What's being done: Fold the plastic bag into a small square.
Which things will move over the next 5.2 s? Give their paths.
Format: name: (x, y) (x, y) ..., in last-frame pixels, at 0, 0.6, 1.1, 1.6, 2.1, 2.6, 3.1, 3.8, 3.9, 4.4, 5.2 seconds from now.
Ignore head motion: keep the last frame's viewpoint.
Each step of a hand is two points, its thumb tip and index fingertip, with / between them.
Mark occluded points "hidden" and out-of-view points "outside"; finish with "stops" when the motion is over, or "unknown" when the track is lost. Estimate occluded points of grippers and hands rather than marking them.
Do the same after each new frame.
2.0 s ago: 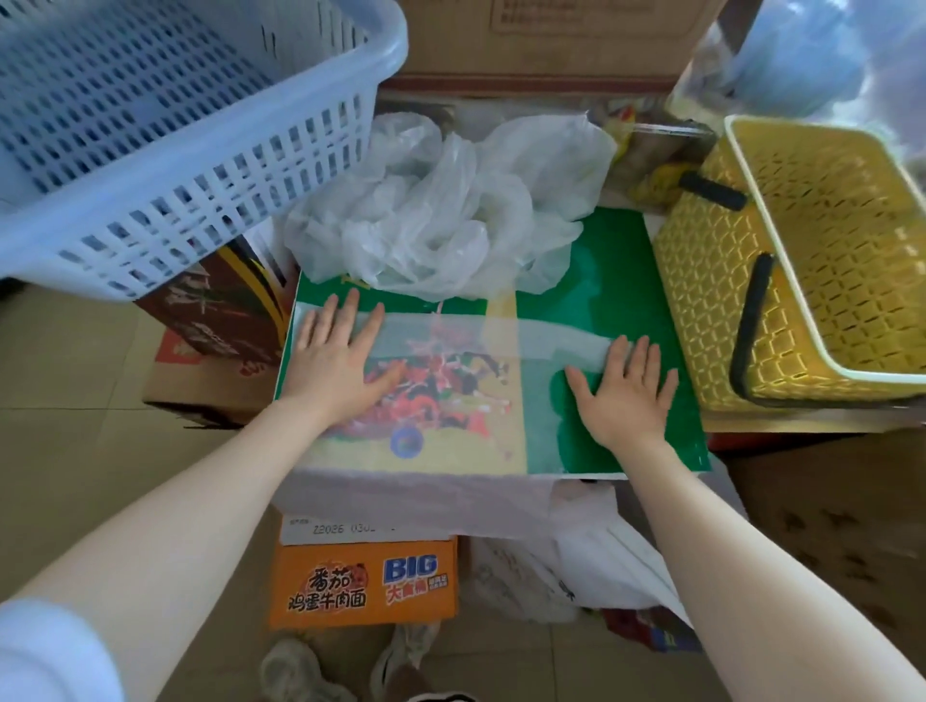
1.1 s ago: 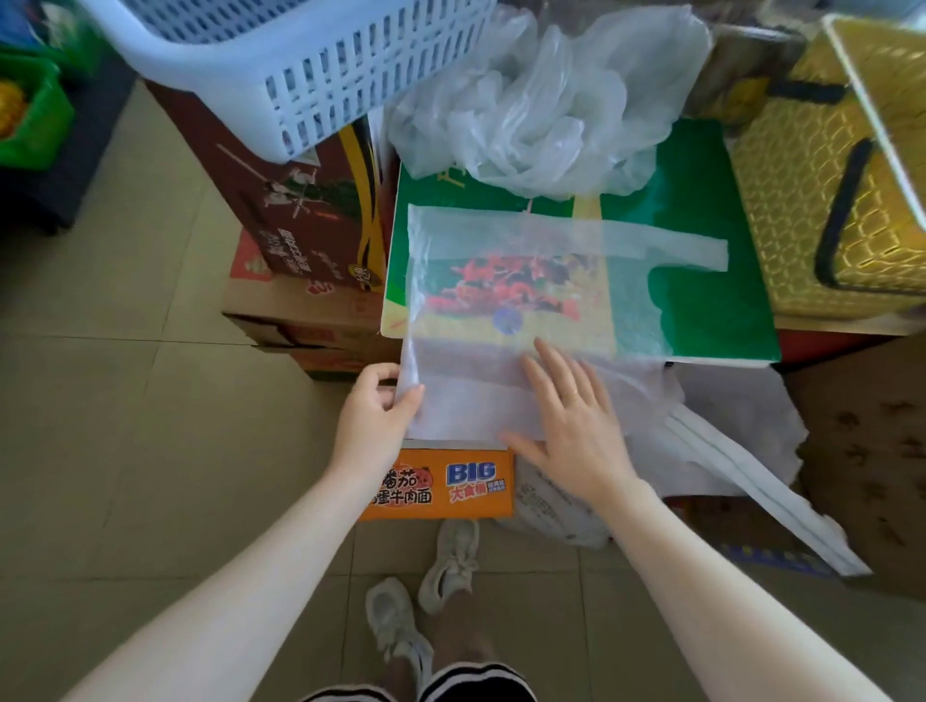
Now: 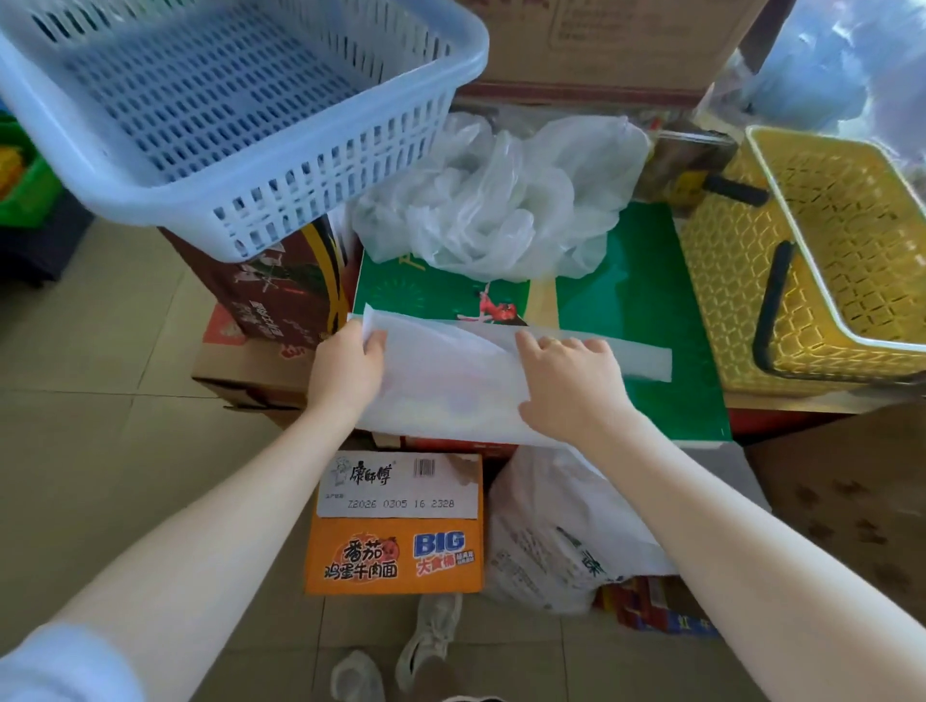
translucent white plastic bag: (463, 379) (479, 378) (478, 377) (467, 375) (454, 378) (472, 381) (469, 379) (480, 405) (468, 401) (479, 379) (492, 374)
left hand: (380, 323)/(373, 346) (444, 349)/(446, 307) (454, 363)/(404, 304) (429, 356)/(392, 302) (426, 365)/(385, 303) (442, 380)/(385, 303) (514, 453)/(509, 409) (449, 467)/(456, 462) (416, 448)/(427, 457) (433, 409)/(422, 435) (518, 361)/(519, 317)
right hand: (522, 394)/(524, 345) (516, 353)/(530, 336) (578, 339)/(600, 360) (476, 344)/(475, 304) (490, 362)/(507, 318) (597, 363)/(643, 337) (544, 356)/(558, 344) (554, 428)/(548, 436) (558, 440)/(533, 445) (531, 374)/(553, 411) (550, 371)/(557, 374)

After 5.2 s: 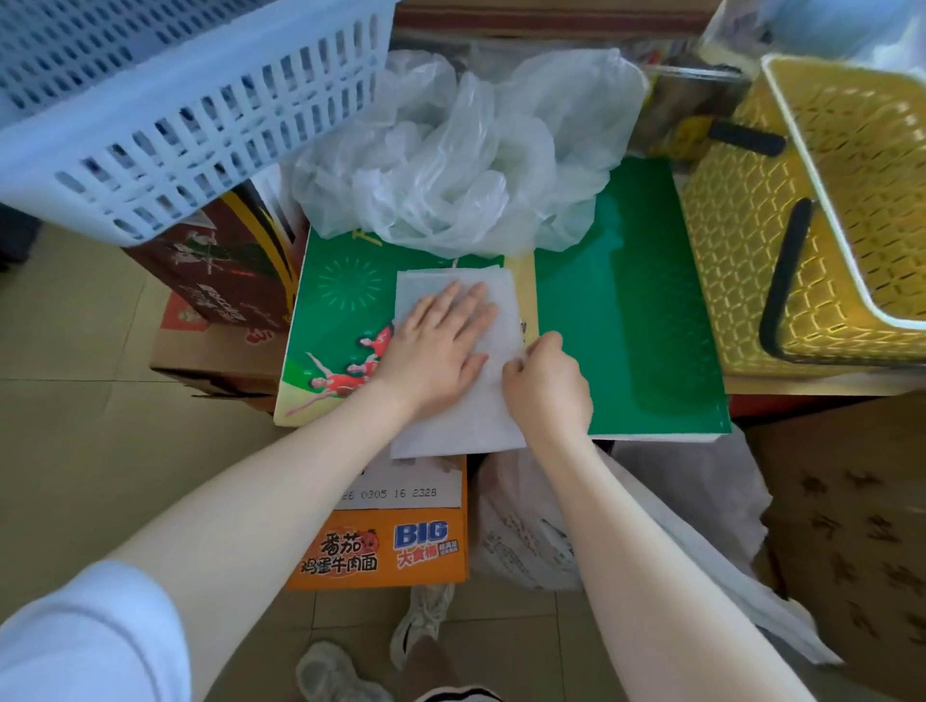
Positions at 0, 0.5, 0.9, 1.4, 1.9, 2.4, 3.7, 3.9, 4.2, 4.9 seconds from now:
translucent white plastic bag: (460, 365) (461, 362) (457, 351) (467, 357) (461, 357) (472, 358) (461, 348) (463, 345) (453, 345) (469, 357)
left hand: (487, 351)/(491, 297) (490, 347)/(502, 300) (453, 410)/(427, 344) (457, 425)/(431, 342) (427, 446)/(451, 391) (426, 365)/(419, 360) (456, 381)/(437, 298) (455, 385)/(439, 297) (451, 379)/(436, 294) (459, 386)/(434, 286)
right hand: (526, 360)/(534, 363) (538, 382)/(537, 352) (474, 375)/(489, 318) (480, 314)/(506, 264) (479, 408)/(489, 338) (507, 390)/(516, 399) (511, 332)/(531, 299) (444, 358)/(464, 325) (477, 349)/(503, 309) (472, 358)/(499, 302)

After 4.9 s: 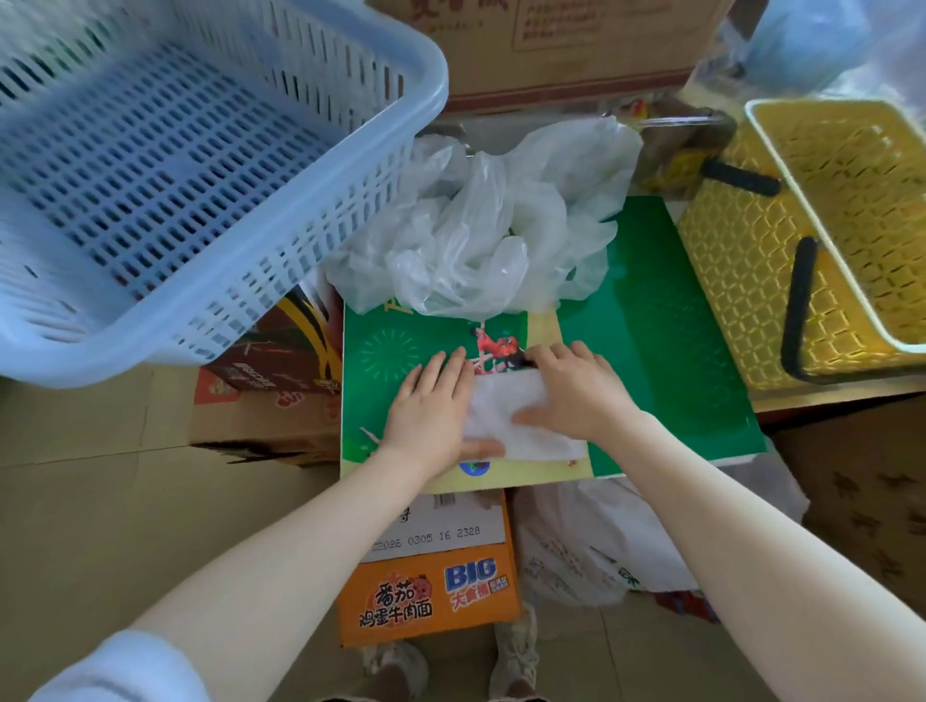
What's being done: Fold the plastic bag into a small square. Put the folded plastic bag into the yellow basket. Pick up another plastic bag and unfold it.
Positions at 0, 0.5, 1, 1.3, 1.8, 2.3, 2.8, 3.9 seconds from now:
translucent white plastic bag: (514, 414) (720, 354) (840, 282) (830, 302) hidden hidden hidden hidden
translucent white plastic bag: hidden hidden hidden hidden (477, 239) (511, 345) (512, 451) (359, 650)
left hand: (507, 441)/(468, 347) (607, 355)/(602, 308) (758, 294)/(757, 278) (701, 290)/(682, 277) (494, 310)/(478, 246) (545, 328)/(514, 325) (450, 397)/(474, 410) (312, 528)/(321, 416)
right hand: (513, 411)/(529, 352) (744, 359)/(757, 368) (848, 280)/(832, 284) (857, 220)/(844, 209) (595, 317)/(580, 316) (514, 362)/(520, 335) (555, 375)/(582, 404) (428, 485)/(406, 494)

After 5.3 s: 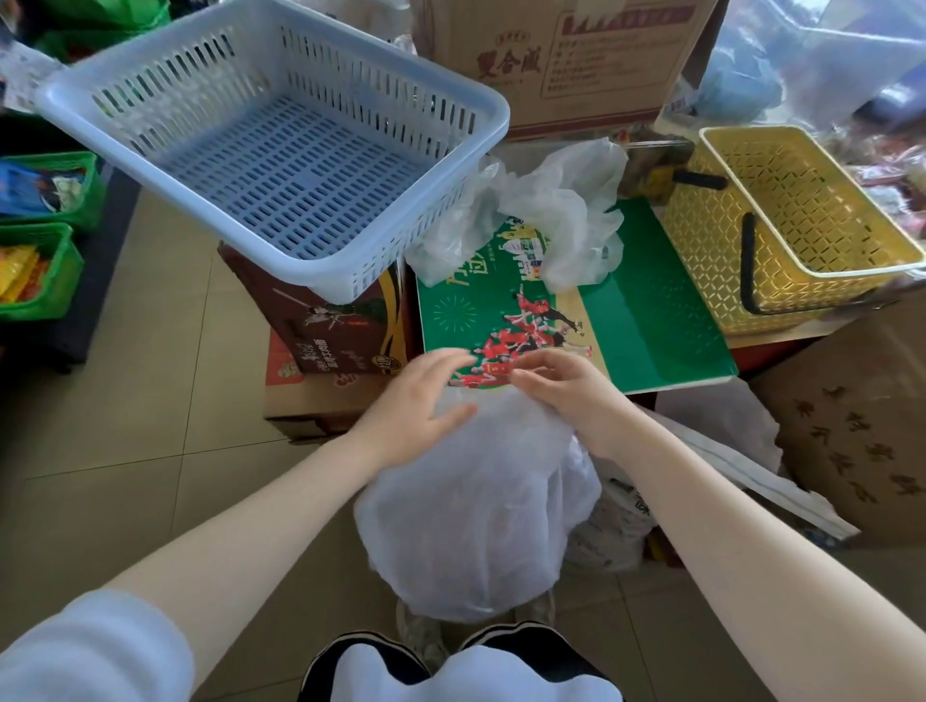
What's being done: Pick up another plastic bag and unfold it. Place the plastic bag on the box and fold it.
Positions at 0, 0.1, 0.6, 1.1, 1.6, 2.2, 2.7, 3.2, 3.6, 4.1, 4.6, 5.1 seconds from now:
translucent white plastic bag: (475, 499) (491, 515) (480, 483) (474, 474) (481, 477) (505, 458) (465, 452) (467, 433) (461, 453) (486, 460) (558, 372) (546, 309)
left hand: (485, 399)/(473, 351) (523, 415)/(513, 350) (441, 369)/(441, 378) (452, 378)/(453, 386) (393, 329)/(414, 345) (490, 423)/(476, 418) (445, 422)/(438, 428) (430, 412)/(431, 423) (450, 397)/(435, 420) (424, 416)/(413, 428) (486, 268)/(470, 252) (477, 311)/(476, 326)
right hand: (503, 371)/(504, 371) (490, 373)/(491, 362) (544, 397)/(540, 396) (489, 385)/(494, 386) (505, 451)/(542, 460) (520, 436)/(523, 385) (576, 368)/(565, 384) (594, 351)/(592, 346) (466, 407)/(459, 391) (556, 415)/(563, 410) (617, 305)/(634, 321) (574, 228)/(570, 219)

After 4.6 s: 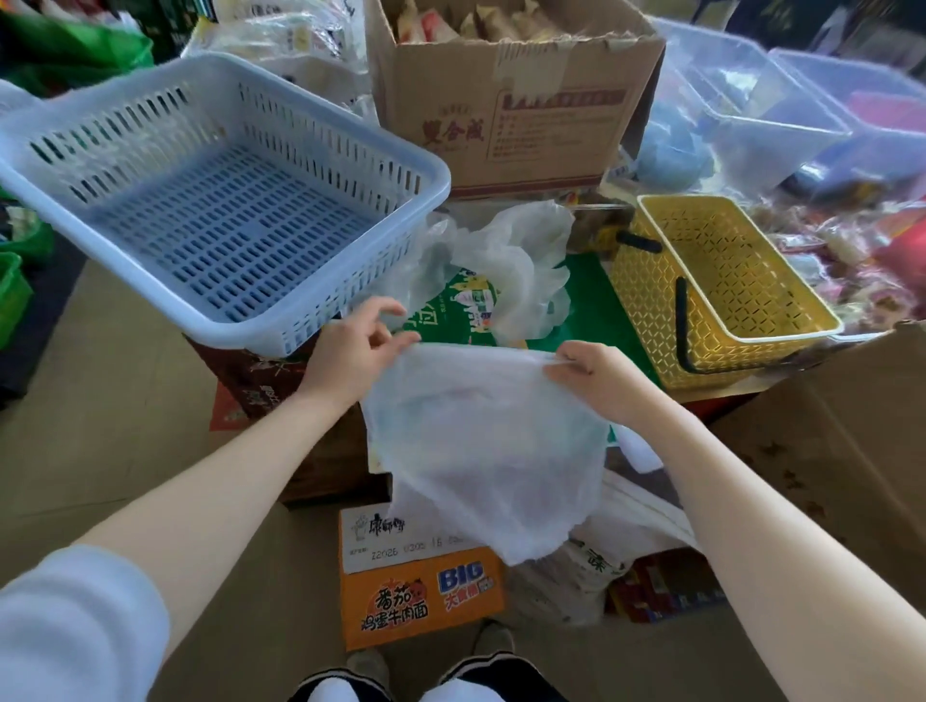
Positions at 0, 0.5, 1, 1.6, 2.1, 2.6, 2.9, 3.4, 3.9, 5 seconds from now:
translucent white plastic bag: (489, 434) (487, 364) (476, 371) (455, 367) (459, 372) (473, 375) (482, 377) (482, 374) (477, 380) (469, 412)
left hand: (417, 330)/(403, 312) (420, 365)/(420, 379) (396, 362)/(405, 365) (388, 435)/(392, 437) (356, 429)/(361, 430) (504, 472)/(484, 413) (458, 436)/(471, 405) (454, 472)/(456, 412) (402, 469)/(430, 431) (454, 393)/(431, 340)
right hand: (549, 367)/(566, 383) (512, 288)/(510, 278) (460, 433)/(450, 446) (487, 447)/(492, 388) (631, 430)/(614, 404) (636, 419)/(636, 395) (611, 442)/(605, 412) (580, 456)/(575, 447) (514, 449)/(523, 415) (542, 365)/(571, 333)

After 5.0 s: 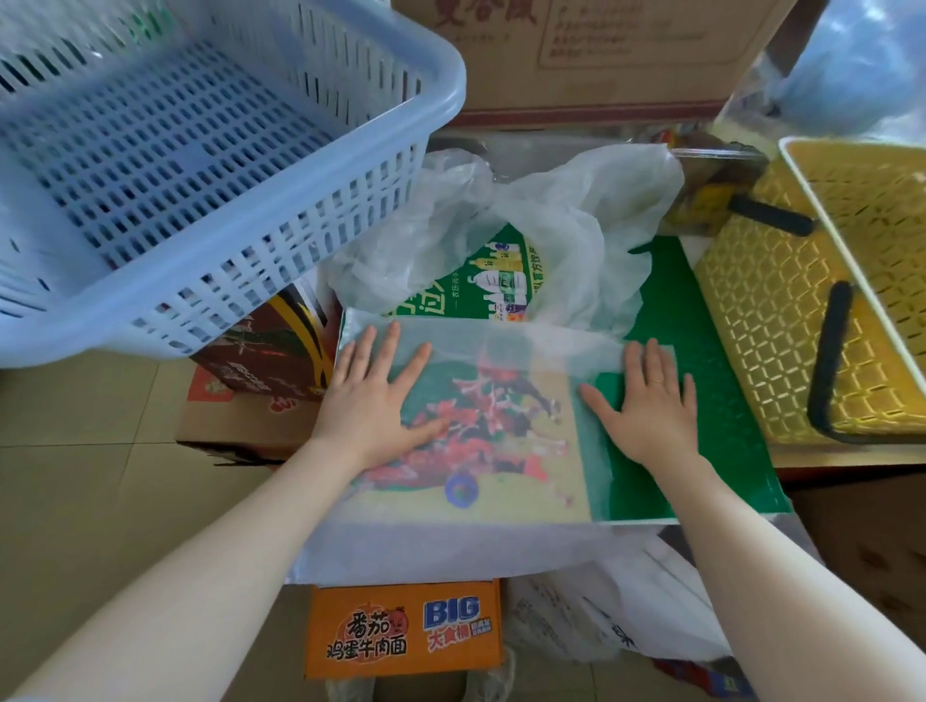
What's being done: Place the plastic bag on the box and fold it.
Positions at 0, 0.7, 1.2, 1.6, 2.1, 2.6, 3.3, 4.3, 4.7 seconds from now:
translucent white plastic bag: (470, 441) (461, 443) (420, 452) (443, 507) (452, 485) (460, 483) (478, 449) (489, 453) (466, 445)
left hand: (446, 420)/(428, 336) (310, 582)/(352, 527) (302, 495)/(320, 503) (321, 472)/(321, 490) (336, 450)/(344, 381) (426, 459)/(423, 392) (459, 452)/(451, 378) (475, 463)/(433, 386) (553, 518)/(577, 475)
right hand: (584, 385)/(633, 341) (489, 486)/(509, 435) (504, 579)/(487, 528) (504, 499)/(512, 500) (501, 428)/(519, 432) (514, 439)/(539, 435) (548, 406)/(566, 414) (620, 463)/(661, 422) (639, 516)/(667, 457)

